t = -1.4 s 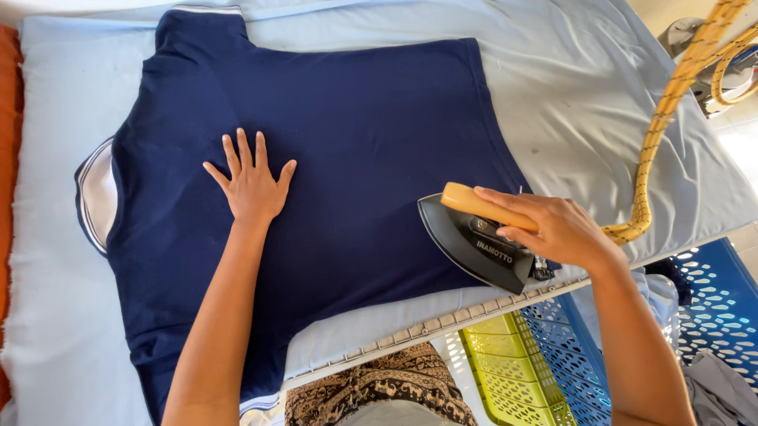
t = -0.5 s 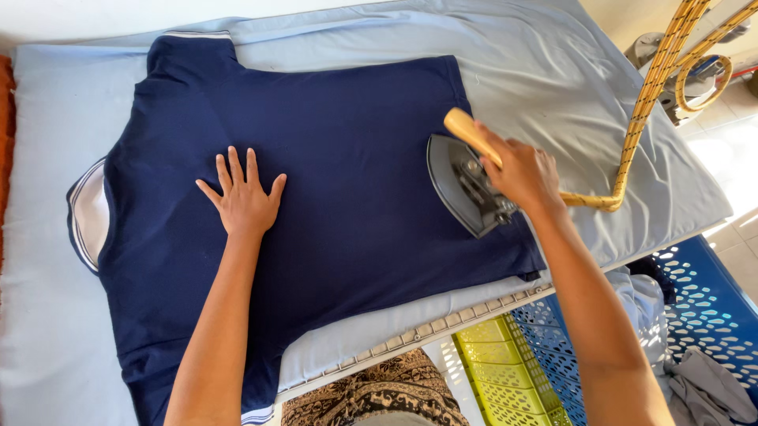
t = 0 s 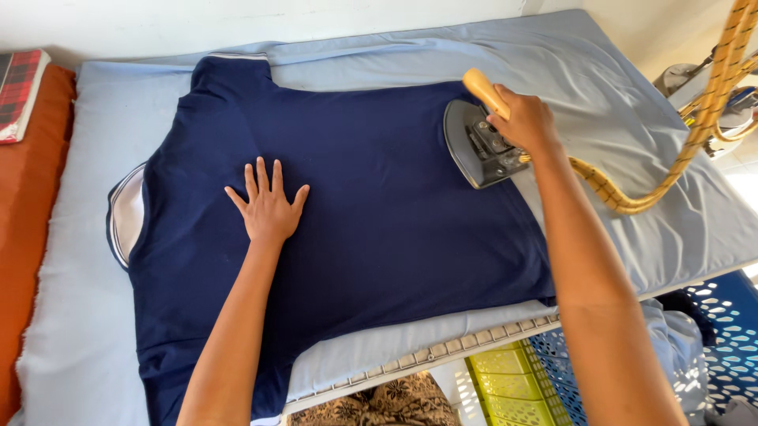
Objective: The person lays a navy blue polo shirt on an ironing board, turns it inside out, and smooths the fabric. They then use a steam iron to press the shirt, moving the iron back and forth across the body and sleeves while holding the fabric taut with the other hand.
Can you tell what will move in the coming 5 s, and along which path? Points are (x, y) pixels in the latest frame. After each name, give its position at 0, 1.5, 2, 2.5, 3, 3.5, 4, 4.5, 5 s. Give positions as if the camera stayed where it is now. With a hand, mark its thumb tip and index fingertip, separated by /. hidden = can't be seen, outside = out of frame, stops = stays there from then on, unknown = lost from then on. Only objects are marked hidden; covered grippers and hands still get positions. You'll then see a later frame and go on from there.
steam iron with wooden handle: (483, 140) (445, 133) (425, 135) (399, 163) (372, 138) (366, 201) (340, 141) (317, 190) (284, 138)
left hand: (304, 187)/(272, 162) (276, 174)/(252, 147) (275, 175)/(249, 147) (273, 173)/(248, 147) (272, 173)/(246, 146) (235, 196)/(213, 159) (231, 194)/(207, 159) (219, 198)/(186, 161) (215, 190)/(169, 155)
right hand: (486, 117)/(495, 81) (443, 100)/(451, 88) (426, 95)/(448, 99) (397, 134)/(410, 131) (366, 101)/(391, 104) (363, 174)/(380, 159) (320, 106)/(344, 99) (306, 163)/(330, 146) (266, 112)/(291, 96)

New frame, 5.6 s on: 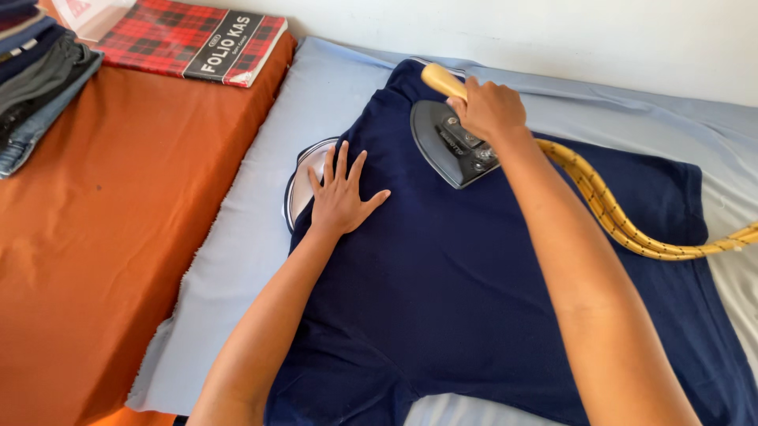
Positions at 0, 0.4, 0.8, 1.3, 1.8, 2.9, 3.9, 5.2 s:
steam iron with wooden handle: (452, 140) (435, 151) (429, 157) (516, 165) (528, 254) (528, 259) (603, 333) (756, 411)
left hand: (389, 196)/(362, 155) (391, 198)/(358, 153) (384, 196)/(359, 154) (378, 188)/(363, 156) (387, 199)/(383, 171) (481, 357)/(484, 322) (555, 413)/(558, 407) (534, 306)/(533, 262)
right hand: (449, 103)/(473, 102) (429, 117)/(450, 108) (420, 124)/(439, 118) (523, 126)/(543, 128) (536, 224)/(557, 216) (529, 226)/(555, 222) (615, 307)/(645, 304) outside

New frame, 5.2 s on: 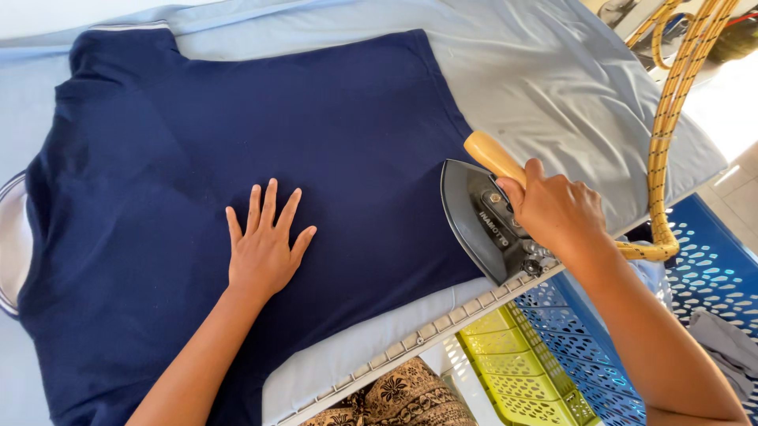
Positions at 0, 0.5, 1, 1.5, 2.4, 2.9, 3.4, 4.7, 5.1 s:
steam iron with wooden handle: (488, 217) (477, 170) (455, 137) (430, 124) (390, 132) (381, 79) (336, 87) (239, 156) (248, 162)
left hand: (314, 230)/(295, 189) (307, 232)/(289, 189) (278, 220)/(248, 178) (218, 200)/(171, 162) (221, 203)/(171, 165) (221, 201)/(171, 165) (219, 201)/(170, 166) (213, 199)/(150, 168) (147, 240)/(104, 198)
right hand: (503, 183)/(533, 186) (485, 124)/(515, 133) (459, 91)/(489, 97) (441, 76)/(465, 77) (395, 95)/(415, 90) (373, 30)/(399, 35) (323, 39)/(350, 40) (213, 119)/(243, 110) (224, 125)/(252, 118)

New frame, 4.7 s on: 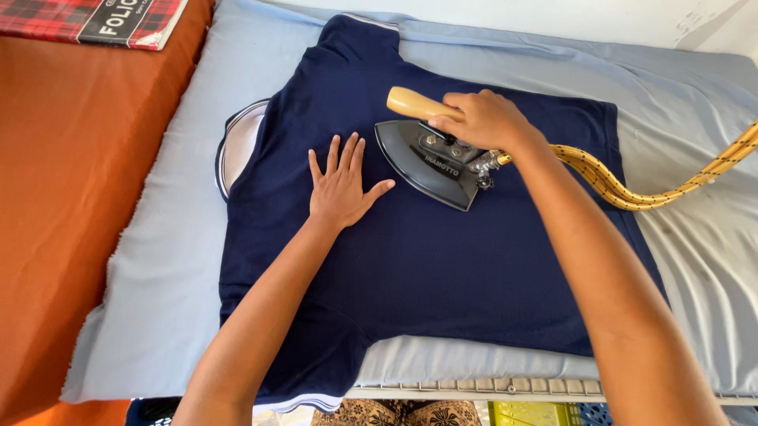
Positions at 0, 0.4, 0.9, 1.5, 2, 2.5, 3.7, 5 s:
steam iron with wooden handle: (431, 157) (436, 165) (400, 250) (356, 254) (329, 284) (321, 257) (387, 302) (548, 248)
navy blue polo shirt: (397, 215) (397, 215) (397, 215) (397, 215) (397, 215) (397, 215) (397, 215) (424, 209)
left hand: (393, 182)/(358, 139) (336, 192)/(320, 148) (318, 190)/(301, 155) (239, 243)/(213, 242) (231, 277)/(201, 266) (247, 351)/(210, 311) (280, 268)/(267, 258) (616, 358)/(625, 349)
right hand: (432, 122)/(451, 123) (438, 130)/(456, 132) (411, 231)/(428, 215) (352, 226)/(375, 211) (323, 256)/(348, 234) (312, 226)/(338, 209) (386, 290)/(404, 270) (571, 229)/(582, 226)

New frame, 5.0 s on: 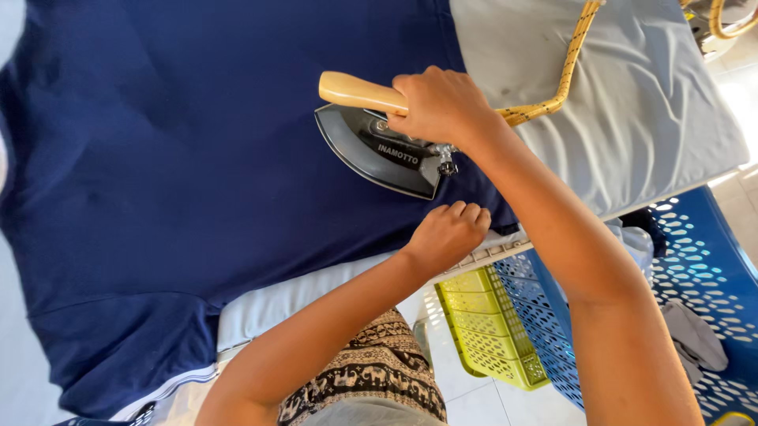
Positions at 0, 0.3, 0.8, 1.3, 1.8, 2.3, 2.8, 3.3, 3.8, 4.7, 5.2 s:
steam iron with wooden handle: (381, 142) (407, 142) (426, 212) (457, 153) (461, 132) (459, 64) (426, 123) (423, 20) (397, 69) (361, 46) (346, 4)
left hand: (473, 230)/(479, 219) (497, 264)/(502, 260) (304, 122)/(268, 90) (313, 148)/(261, 104) (310, 148)/(261, 104) (314, 147)/(264, 103) (258, 112)/(201, 71) (247, 101)/(193, 60) (242, 99)/(189, 55) (173, 94)/(130, 54) (170, 89)/(124, 50)
right hand: (396, 114)/(409, 105) (422, 117)/(434, 107) (449, 206)/(457, 190) (480, 130)/(505, 118) (480, 97)/(509, 87) (477, 22)/(501, 18) (433, 105)/(454, 84) outside (407, 45)/(418, 20) (366, 13)/outside outside

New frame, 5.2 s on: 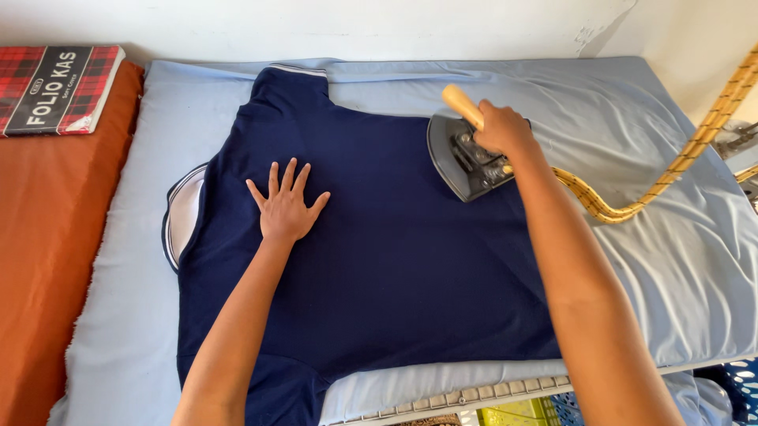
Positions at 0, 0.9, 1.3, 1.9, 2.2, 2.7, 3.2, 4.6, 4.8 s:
steam iron with wooden handle: (465, 154) (417, 191) (379, 173) (362, 172) (352, 156) (360, 239) (348, 280) (260, 347) (262, 345)
navy blue polo shirt: (355, 239) (355, 239) (355, 239) (355, 239) (355, 239) (355, 239) (355, 239) (349, 246) (333, 276)
left hand: (329, 195)/(306, 165) (326, 195)/(304, 164) (327, 191)/(300, 158) (324, 190)/(286, 153) (322, 190)/(281, 156) (271, 191)/(253, 166) (232, 273)/(211, 243) (205, 275)/(191, 273) (162, 292)/(158, 293)
right hand: (482, 135)/(484, 115) (438, 169)/(434, 152) (390, 148)/(399, 136) (377, 150)/(371, 135) (365, 127)/(365, 116) (381, 219)/(373, 203) (367, 254)/(368, 236) (276, 314)/(261, 299) (275, 311)/(265, 296)

